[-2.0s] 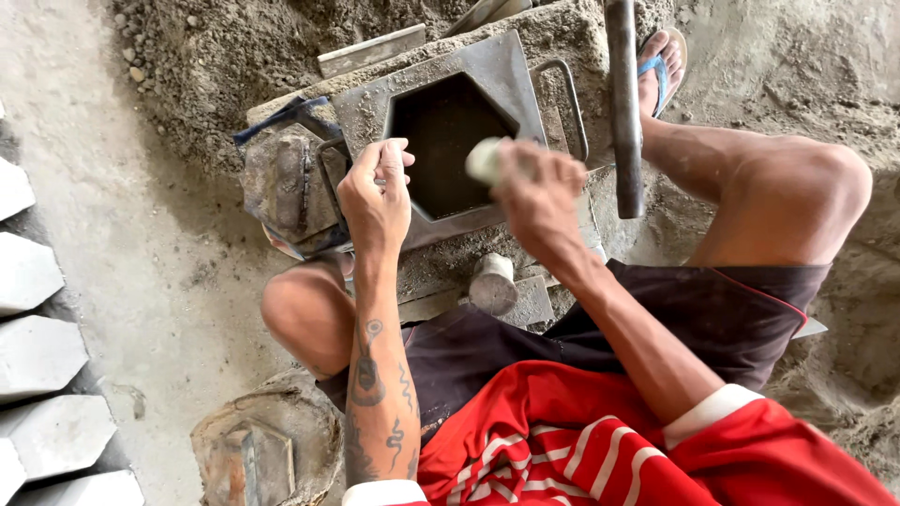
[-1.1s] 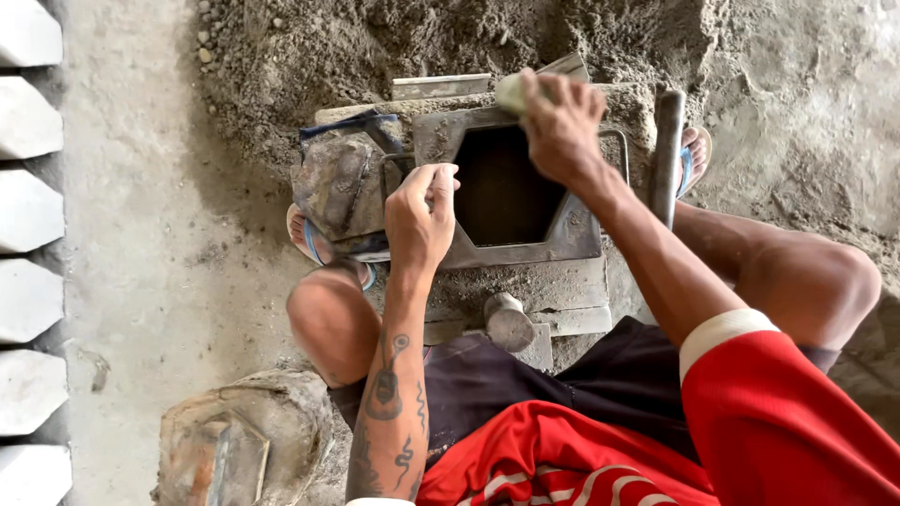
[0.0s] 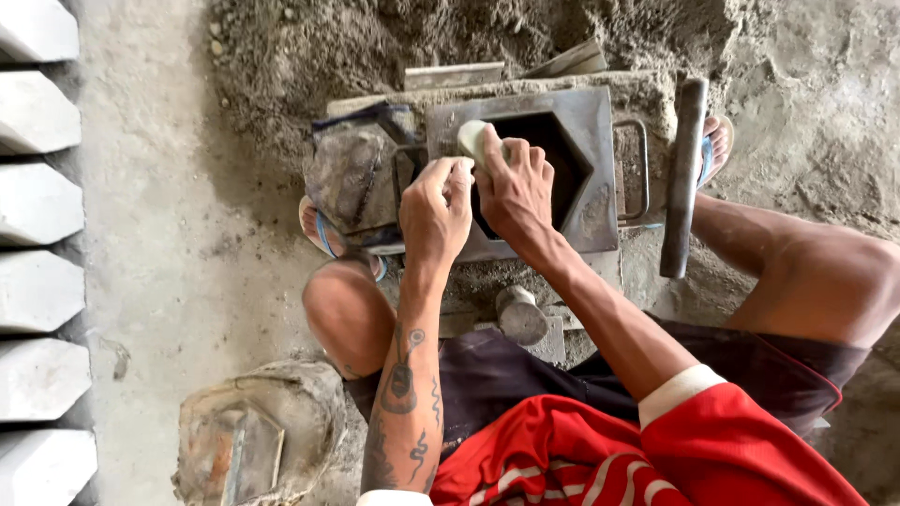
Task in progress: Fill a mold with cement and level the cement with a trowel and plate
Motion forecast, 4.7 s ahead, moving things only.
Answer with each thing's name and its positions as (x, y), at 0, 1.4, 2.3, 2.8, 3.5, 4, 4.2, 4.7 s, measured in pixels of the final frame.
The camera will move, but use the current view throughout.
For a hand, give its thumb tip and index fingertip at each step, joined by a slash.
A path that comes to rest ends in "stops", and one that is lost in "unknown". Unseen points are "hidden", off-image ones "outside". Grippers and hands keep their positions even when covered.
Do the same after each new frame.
small pale green scrub brush: (477, 143) (495, 189) (495, 181) (488, 182) (471, 146) (441, 167) (451, 164) (494, 149)
left hand: (462, 164)/(471, 166) (497, 183)/(481, 168) (497, 163)/(484, 147) (439, 167)/(455, 149) (486, 155)/(461, 133) (467, 171)/(430, 150) (495, 176)/(462, 143) (516, 143)/(497, 114)
right hand: (482, 184)/(480, 135) (496, 219)/(515, 165) (499, 213)/(510, 162) (506, 193)/(527, 166) (474, 184)/(489, 160) (647, 166)/(643, 146) (646, 153)/(634, 135) (688, 128)/(681, 119)

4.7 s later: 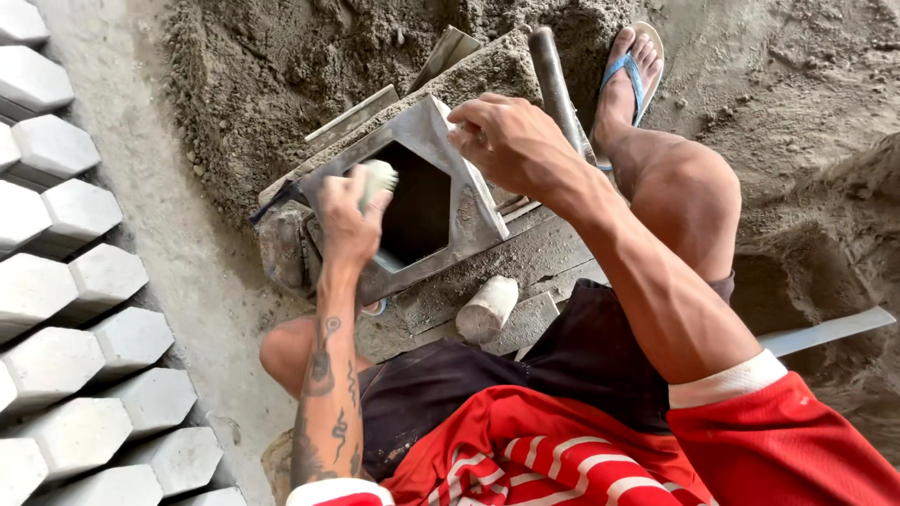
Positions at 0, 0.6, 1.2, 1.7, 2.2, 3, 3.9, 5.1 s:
small pale green scrub brush: (374, 186) (396, 261) (411, 211) (366, 248) (422, 237) (437, 280) (484, 302) (347, 450)
left hand: (369, 183)/(343, 166) (405, 262)/(368, 252) (433, 224)/(400, 198) (387, 247)/(350, 235) (433, 247)/(401, 223) (434, 279)/(440, 264) (492, 307)/(488, 274) (317, 461)/(351, 420)
right hand: (453, 133)/(455, 121) (447, 136)/(447, 126) (470, 156)/(472, 149) (477, 156)/(479, 149) (474, 162)/(477, 158) (468, 183)/(470, 167) (464, 190)/(467, 174) (279, 468)/(281, 451)

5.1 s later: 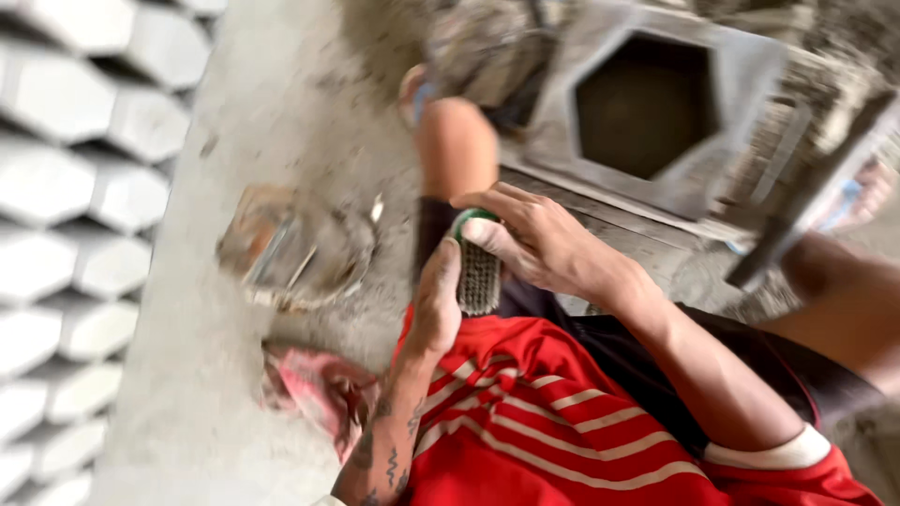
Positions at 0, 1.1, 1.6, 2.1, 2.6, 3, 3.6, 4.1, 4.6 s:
small pale green scrub brush: (478, 264) (316, 318) (322, 273) (318, 280) (318, 280) hidden hidden hidden hidden
metal trowel blade with folded edge: (759, 34) (759, 34) (759, 34) (759, 34) (759, 34) (755, 28) (817, 65) outside hidden
left hand: (447, 248)/(491, 244) (304, 317)/(304, 317) (318, 277)/(314, 274) (309, 286)/(292, 245) (639, 153)/(608, 92) outside outside outside outside
right hand: (471, 226)/(450, 212) (300, 309)/(308, 296) (312, 289)/(329, 268) (336, 266)/(341, 250) (651, 144)/(615, 111) outside (875, 38)/(866, 45) outside (871, 174)/(863, 162)

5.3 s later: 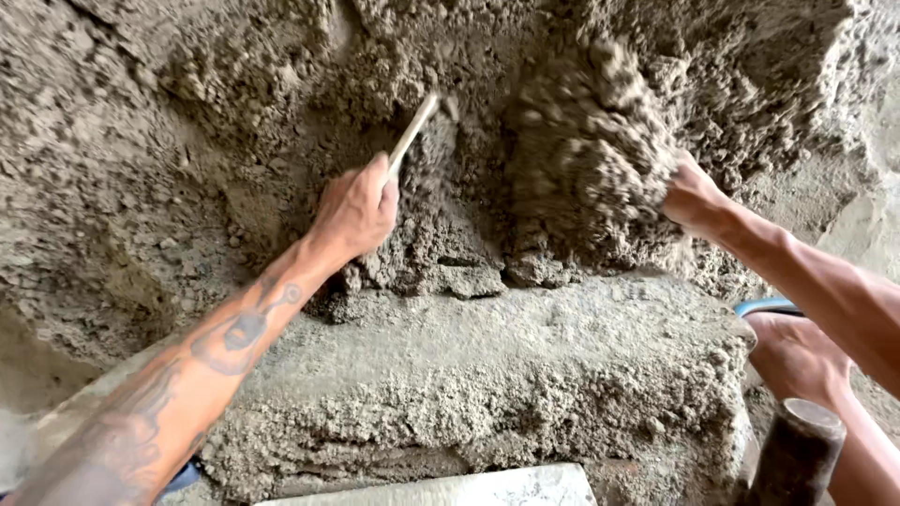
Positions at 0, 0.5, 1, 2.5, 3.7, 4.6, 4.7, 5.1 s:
pale flat rectangular plate: (404, 148) (414, 158) (295, 224) outside outside outside outside outside
left hand: (398, 195)/(397, 186) (426, 217)/(414, 191) (348, 357)/(296, 253) outside outside outside outside outside
right hand: (668, 185)/(649, 174) (562, 183)/(537, 168) (646, 283)/(578, 244) outside outside outside outside outside

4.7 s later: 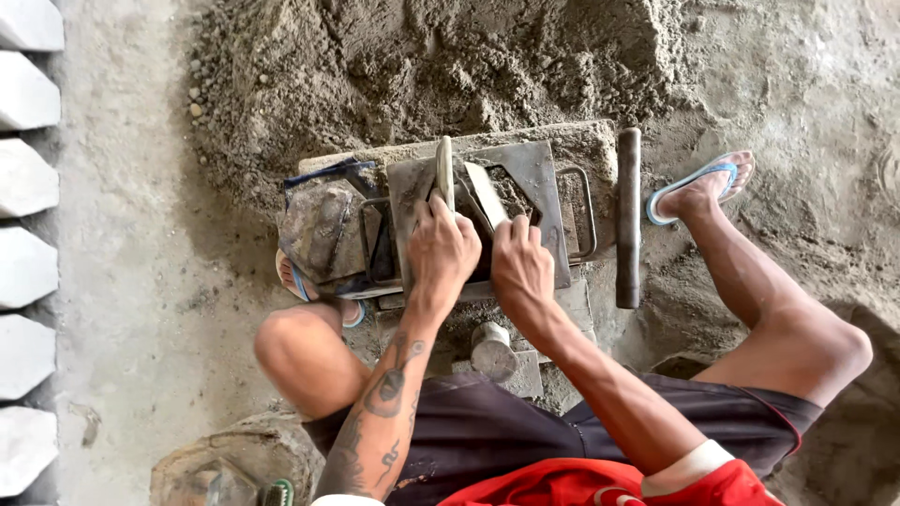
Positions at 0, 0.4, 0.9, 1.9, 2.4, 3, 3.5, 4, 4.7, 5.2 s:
pale flat rectangular plate: (444, 194) (456, 177) (412, 180) (414, 177) (403, 179) (442, 190) (398, 242) (430, 230) (409, 224) (438, 213)
metal trowel blade with folded edge: (489, 204) (511, 251) (505, 182) (505, 135) (494, 112) (505, 147) (455, 200) (516, 196) (504, 251) (540, 145)
left hand: (454, 218)/(439, 203) (436, 206)/(441, 183) (418, 211)/(407, 194) (414, 202)/(408, 179) (407, 205)/(400, 189) (434, 228)/(439, 200) (404, 252)/(392, 232) (448, 236)/(439, 224) (412, 233)/(400, 210) (444, 236)/(439, 211)
right hand: (516, 240)/(512, 232) (541, 243)/(544, 246) (552, 186)/(544, 189) (517, 123)/(505, 125) (507, 106)/(497, 107) (524, 169)/(508, 158) (497, 208)/(476, 199) (528, 261)/(533, 239) (542, 244)/(548, 250) (584, 173)/(577, 177)

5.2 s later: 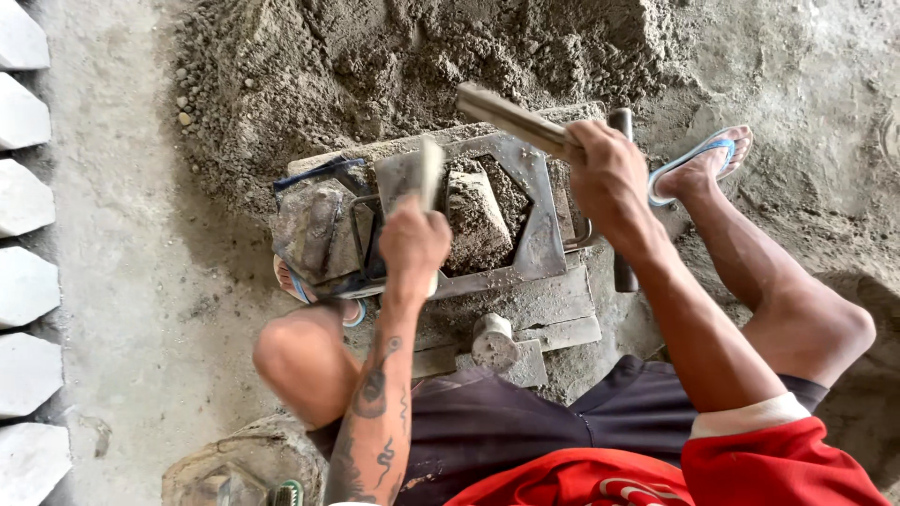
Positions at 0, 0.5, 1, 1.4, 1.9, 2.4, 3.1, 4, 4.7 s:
pale flat rectangular plate: (425, 200) (391, 214) (393, 211) (392, 214) (436, 203) (399, 215) (404, 211) (400, 202) outside
metal trowel blade with folded edge: (523, 124) (458, 168) (481, 90) (494, 149) (486, 192) (493, 229) (492, 212) (429, 200) (228, 470)
left hand: (432, 222)/(426, 198) (401, 227)/(386, 206) (397, 221)/(390, 210) (401, 225)/(389, 207) (437, 225)/(429, 200) (402, 224)/(384, 200) (400, 217)/(386, 193) (402, 197)/(407, 179) outside
right hand: (569, 149)/(562, 154) (503, 157)/(501, 172) (518, 104)/(522, 122) (531, 161)/(514, 155) (534, 222)/(521, 221) (545, 214)/(539, 222) (531, 223)/(525, 222) (457, 250)/(468, 264) (259, 495)/(288, 463)

